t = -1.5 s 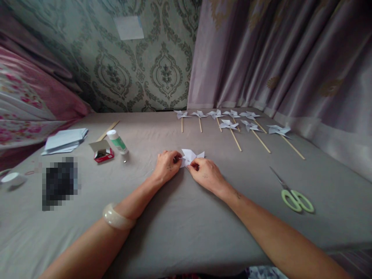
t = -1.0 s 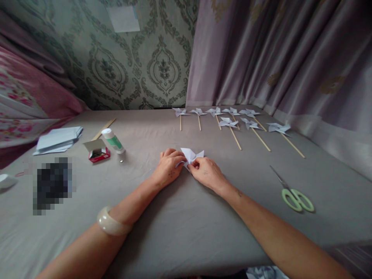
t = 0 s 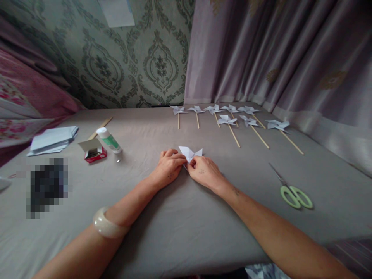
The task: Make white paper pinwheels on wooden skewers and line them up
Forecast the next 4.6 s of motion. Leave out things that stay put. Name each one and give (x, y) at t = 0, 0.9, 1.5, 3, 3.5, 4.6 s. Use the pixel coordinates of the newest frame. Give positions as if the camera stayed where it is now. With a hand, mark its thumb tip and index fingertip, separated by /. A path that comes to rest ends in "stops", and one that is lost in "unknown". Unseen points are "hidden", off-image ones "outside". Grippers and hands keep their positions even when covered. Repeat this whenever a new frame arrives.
white paper pinwheel without a stick: (189, 155) (187, 159) (185, 158) (188, 159) (185, 158) (186, 163)
green and white glue stick: (109, 140) (109, 140) (109, 140) (109, 140) (104, 141) (175, 145)
left hand: (182, 163)/(190, 164) (183, 167)/(187, 167) (178, 162)/(184, 163) (183, 165)/(187, 164) (113, 142)/(93, 137) (178, 147)/(172, 144)
right hand: (189, 165)/(191, 168) (193, 162)/(189, 166) (192, 160)/(189, 164) (190, 174)/(190, 169) (194, 169)/(189, 172) (189, 160)/(188, 147)

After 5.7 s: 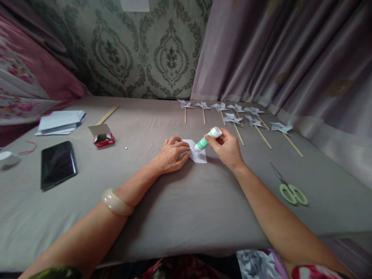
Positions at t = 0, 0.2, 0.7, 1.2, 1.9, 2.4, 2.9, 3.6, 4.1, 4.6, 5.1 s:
green and white glue stick: (207, 139) (203, 139) (196, 140) (194, 140) (196, 139) (192, 140) (197, 136) (223, 134) (228, 137) stops
right hand: (205, 136)/(210, 133) (198, 139)/(202, 132) (192, 142)/(194, 134) (190, 143)/(192, 136) (192, 140)/(195, 134) (188, 143)/(189, 136) (194, 135)/(196, 131) (221, 138)/(220, 136) (220, 143)/(225, 138) (221, 149)/(223, 150) (193, 155)/(192, 154)

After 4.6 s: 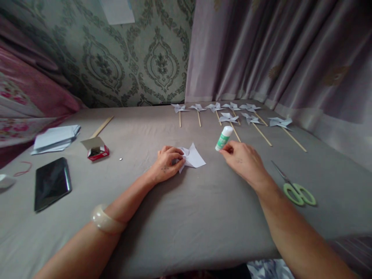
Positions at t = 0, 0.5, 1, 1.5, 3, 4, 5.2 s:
left hand: (185, 161)/(185, 163) (186, 161)/(185, 163) (186, 162)/(185, 163) (186, 164)/(187, 163) (186, 165)/(189, 165) (180, 163)/(179, 158) (175, 152)/(179, 151)
right hand: (218, 152)/(220, 152) (189, 160)/(189, 159) (191, 161)/(189, 160) (191, 160)/(187, 161) (191, 161)/(189, 165) (200, 155)/(191, 154) (204, 179)/(201, 182)

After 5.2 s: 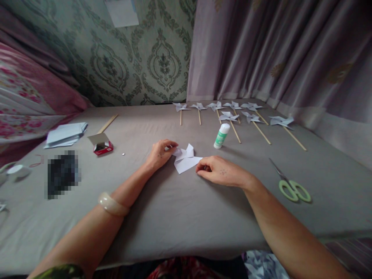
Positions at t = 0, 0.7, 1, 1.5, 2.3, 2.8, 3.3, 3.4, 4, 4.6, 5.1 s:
left hand: (175, 149)/(179, 147) (180, 158)/(181, 159) (179, 157)/(181, 159) (179, 160)/(181, 162) stops
right hand: (200, 174)/(198, 177) (190, 172)/(192, 169) (185, 169)/(185, 165) (186, 168)/(184, 169) (188, 162)/(187, 160) (187, 162)/(186, 162) (187, 161)/(184, 162) stops

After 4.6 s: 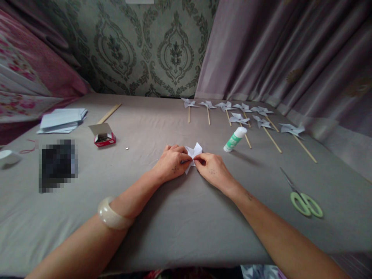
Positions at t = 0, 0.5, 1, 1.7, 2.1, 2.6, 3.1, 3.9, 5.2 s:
green and white glue stick: (235, 139) (235, 139) (235, 139) (235, 139) (235, 139) (235, 139) (235, 139) (205, 156) (193, 149)
left hand: (189, 162)/(193, 164) (190, 163)/(192, 164) (190, 166)/(189, 167) (189, 166)/(190, 167) (181, 150)/(185, 152) (182, 150)/(185, 152) (189, 164)/(194, 162) (194, 167)/(190, 167) (193, 168)/(189, 169)
right hand: (196, 161)/(192, 161) (196, 160)/(191, 160) (199, 160)/(193, 162) (197, 163)/(193, 164) (201, 160)/(191, 157) (203, 164)/(196, 160) (228, 147)/(239, 137) (208, 156)/(204, 151) (192, 155)/(187, 146)

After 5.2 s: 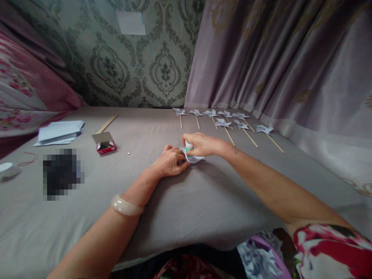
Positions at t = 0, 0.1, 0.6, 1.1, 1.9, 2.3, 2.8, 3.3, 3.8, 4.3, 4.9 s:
green and white glue stick: (189, 147) (189, 147) (187, 148) (185, 148) (193, 145) (228, 129) (237, 135) (225, 140) stops
right hand: (188, 153)/(183, 147) (188, 153)/(183, 147) (186, 152)/(182, 146) (188, 155)/(180, 148) (195, 151)/(189, 144) (230, 128)/(228, 131) (224, 141)/(229, 139) (215, 147)/(221, 144) (203, 159)/(204, 159) (190, 160)/(188, 164) (191, 159)/(190, 157)

